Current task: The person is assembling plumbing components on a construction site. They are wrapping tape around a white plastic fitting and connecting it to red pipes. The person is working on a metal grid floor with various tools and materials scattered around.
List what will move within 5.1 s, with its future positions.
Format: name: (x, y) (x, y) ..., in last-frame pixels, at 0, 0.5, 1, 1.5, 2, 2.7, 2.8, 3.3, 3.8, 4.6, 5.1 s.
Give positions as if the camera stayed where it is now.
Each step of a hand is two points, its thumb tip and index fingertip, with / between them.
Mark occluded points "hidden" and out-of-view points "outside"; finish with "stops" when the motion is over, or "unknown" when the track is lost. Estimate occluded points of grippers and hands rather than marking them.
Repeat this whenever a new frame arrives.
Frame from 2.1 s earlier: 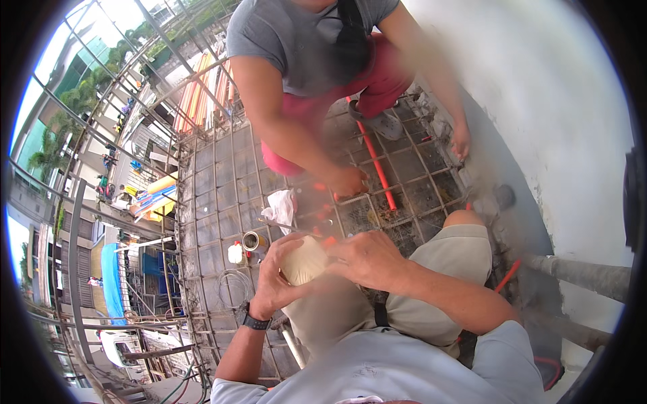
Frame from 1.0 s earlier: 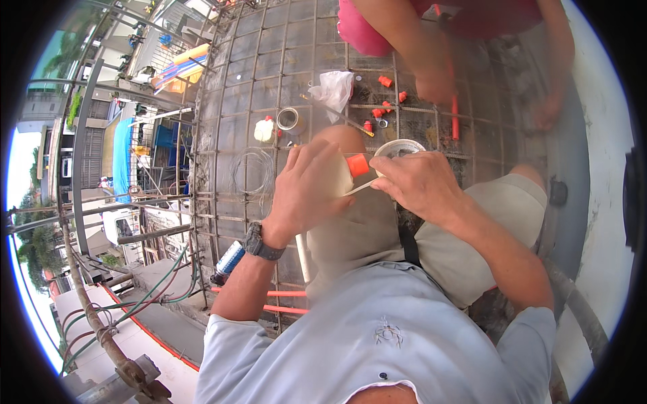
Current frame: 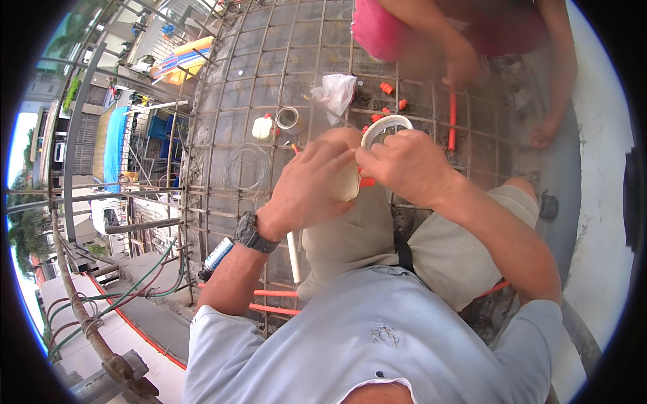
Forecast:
taped junction box with orange connectors: (344, 181) (341, 183) (346, 180) (338, 175) (340, 171) (332, 182) (330, 180) (322, 174) (325, 171) (324, 171) (329, 163)
roll of masking tape: (387, 137) (367, 152) (361, 151) (366, 154) (371, 157) (367, 144) (370, 147) (362, 150) (370, 153) (363, 167) (375, 163)
left hand: (343, 205)/(354, 150) (343, 203)/(360, 162) (353, 195)/(354, 181) (358, 191)/(340, 135) (362, 194)/(331, 138) (345, 210)/(339, 153) (349, 210)/(342, 151) (337, 198)/(316, 137) (339, 205)/(346, 144) (332, 196)/(328, 152) (334, 193)/(335, 145)
right hand: (376, 166)/(379, 161) (363, 171)/(364, 149) (362, 181)/(340, 154) (361, 187)/(352, 160) (368, 182)/(364, 163) (355, 180)/(348, 155) (354, 181)/(350, 156) (341, 187)/(335, 145) (338, 185)/(349, 152) (349, 179)/(348, 149) (359, 178)/(358, 143)

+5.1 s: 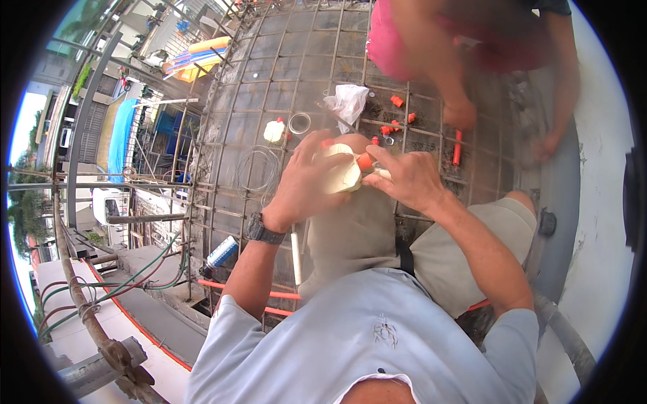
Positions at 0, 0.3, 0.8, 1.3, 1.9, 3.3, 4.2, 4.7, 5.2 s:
taped junction box with orange connectors: (341, 169) (335, 172) (330, 176) (334, 195) (354, 190) (335, 164) (339, 160) stops
roll of masking tape: (384, 172) (387, 176) hidden hidden (393, 153) (386, 144) (376, 135) (377, 127) (373, 127)
left hand: (343, 198)/(348, 152) (339, 203)/(333, 147) (338, 208)/(331, 146) (334, 239)/(347, 162) (343, 224)/(371, 158) (347, 181)/(312, 139) (356, 177)/(335, 134) (359, 186)/(344, 140) (354, 189)/(348, 141)
right hand: (368, 185)/(369, 152) (378, 192)/(370, 162) (368, 183)/(364, 164) (375, 203)/(363, 170) (389, 178)/(363, 139) (376, 179)/(361, 143) (362, 165)/(366, 148) (370, 161)/(377, 145) (370, 154)/(381, 143)

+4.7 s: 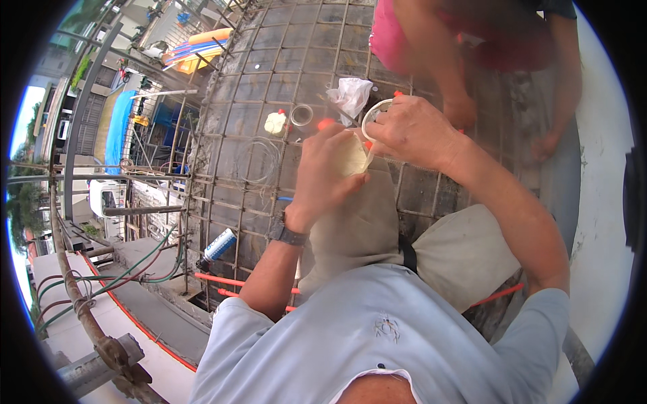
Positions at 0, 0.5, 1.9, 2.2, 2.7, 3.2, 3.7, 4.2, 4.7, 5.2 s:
taped junction box with orange connectors: (348, 154) (347, 155) (349, 150) (350, 148) (355, 149) (355, 159) (366, 160) (366, 165) (371, 153) (375, 149)
roll of masking tape: (383, 120) (379, 120) (379, 132) (377, 131) (391, 117) (400, 137) (406, 130) (400, 125) (415, 126) (412, 123)
left hand: (363, 179)/(350, 132) (358, 182)/(353, 133) (365, 168)/(352, 110) (364, 173)/(358, 124) (363, 172)/(369, 130) (367, 169)/(362, 132) (366, 170)/(375, 144) (379, 180)/(379, 125) (383, 173)/(372, 138) (383, 173)/(380, 143)
right hand: (375, 154)/(382, 139) (375, 147)/(387, 136) (372, 153)/(387, 127) (365, 151)/(393, 132) (380, 136)/(398, 131) (378, 157)/(398, 148) (388, 157)/(411, 150) (387, 155)/(409, 145) (402, 152)/(423, 145) (399, 152)/(420, 145)

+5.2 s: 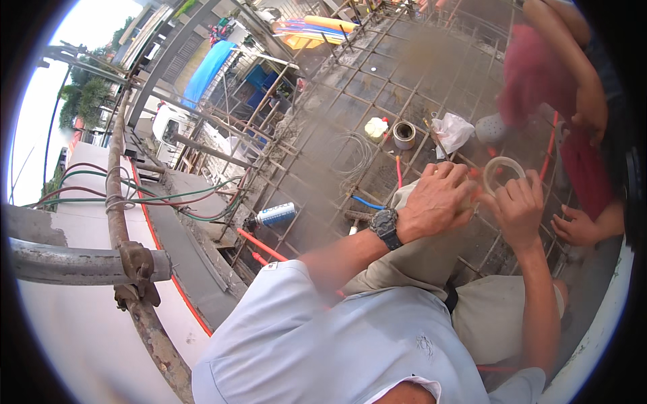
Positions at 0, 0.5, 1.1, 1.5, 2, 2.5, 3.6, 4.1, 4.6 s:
taped junction box with orange connectors: (467, 188) (455, 202) (456, 202) (458, 202) (456, 204) (445, 196) (441, 198) stops
roll of masking tape: (504, 179) (483, 183) (486, 182) (491, 179) (478, 182) (468, 195) (473, 188) (463, 191) (467, 194)
left hand: (465, 211)/(473, 184) (452, 222)/(482, 176) (455, 223)/(478, 186) (458, 225)/(477, 184) (456, 227)/(479, 192) (444, 221)/(450, 163) (444, 220)/(458, 178) (437, 212)/(459, 172) (441, 212)/(458, 173)
right hand: (485, 199)/(503, 200) (469, 206)/(488, 196) (470, 203)/(489, 193) (474, 206)/(494, 196) (461, 208)/(485, 193) (452, 211)/(459, 187) (454, 208)/(470, 199) (447, 208)/(455, 202) (452, 208)/(455, 203)

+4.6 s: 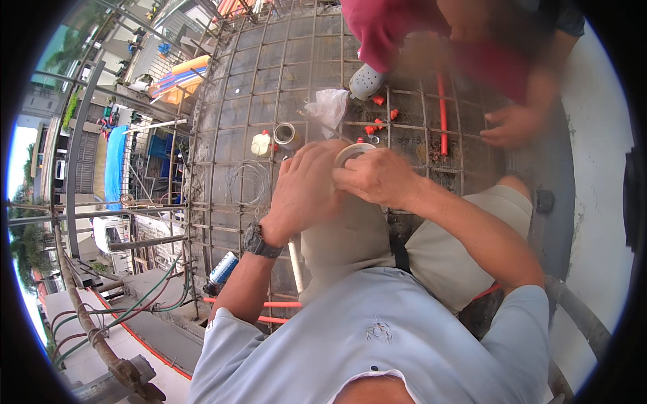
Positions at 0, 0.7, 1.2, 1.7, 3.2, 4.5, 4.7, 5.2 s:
taped junction box with orange connectors: (326, 186) (316, 184) (317, 179) (317, 190) (412, 169) (443, 171) (443, 180) (439, 201)
roll of masking tape: (356, 162) (355, 160) (347, 143) hidden (316, 148) stops
left hand: (338, 194)/(333, 149) (327, 190)/(326, 150) (327, 183)/(322, 151) (345, 192)/(321, 161) (401, 142)/(414, 146) (433, 156)/(432, 158) (447, 169)/(441, 167) (451, 191)/(442, 191)
right hand: (347, 184)/(347, 178) (340, 181)/(341, 178) (333, 167)/(335, 163) (397, 171)/(399, 165) (430, 191)/(417, 135) (445, 180)/(447, 171) (444, 194)/(447, 188) (434, 221)/(450, 188)

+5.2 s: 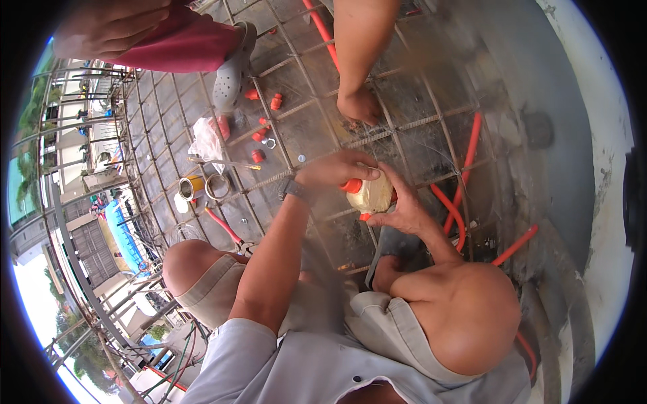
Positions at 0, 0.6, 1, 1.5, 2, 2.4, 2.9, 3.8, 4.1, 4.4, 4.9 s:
taped junction box with orange connectors: (369, 191) (369, 175) (358, 180) (220, 205) (235, 214) (236, 221) (238, 242) (266, 246) (265, 240) (263, 243) (260, 244)
left hand: (377, 175)/(374, 169) (366, 163)/(348, 152) (355, 173)/(347, 166) (209, 221)/(197, 159) (247, 235)/(233, 181) (247, 242)/(232, 187) (246, 264)/(236, 210) (257, 269)/(263, 224) (260, 262)/(266, 217) stops
right hand: (369, 222)/(381, 164) (360, 193)/(375, 164) (358, 196)/(364, 170) (346, 152)/(351, 141) (364, 134)/(369, 122) (357, 123)/(353, 119) (348, 108)/(341, 109) (367, 147)/(364, 141) (372, 122)/(373, 116) (367, 115)/(363, 115) (369, 107)/(362, 111)

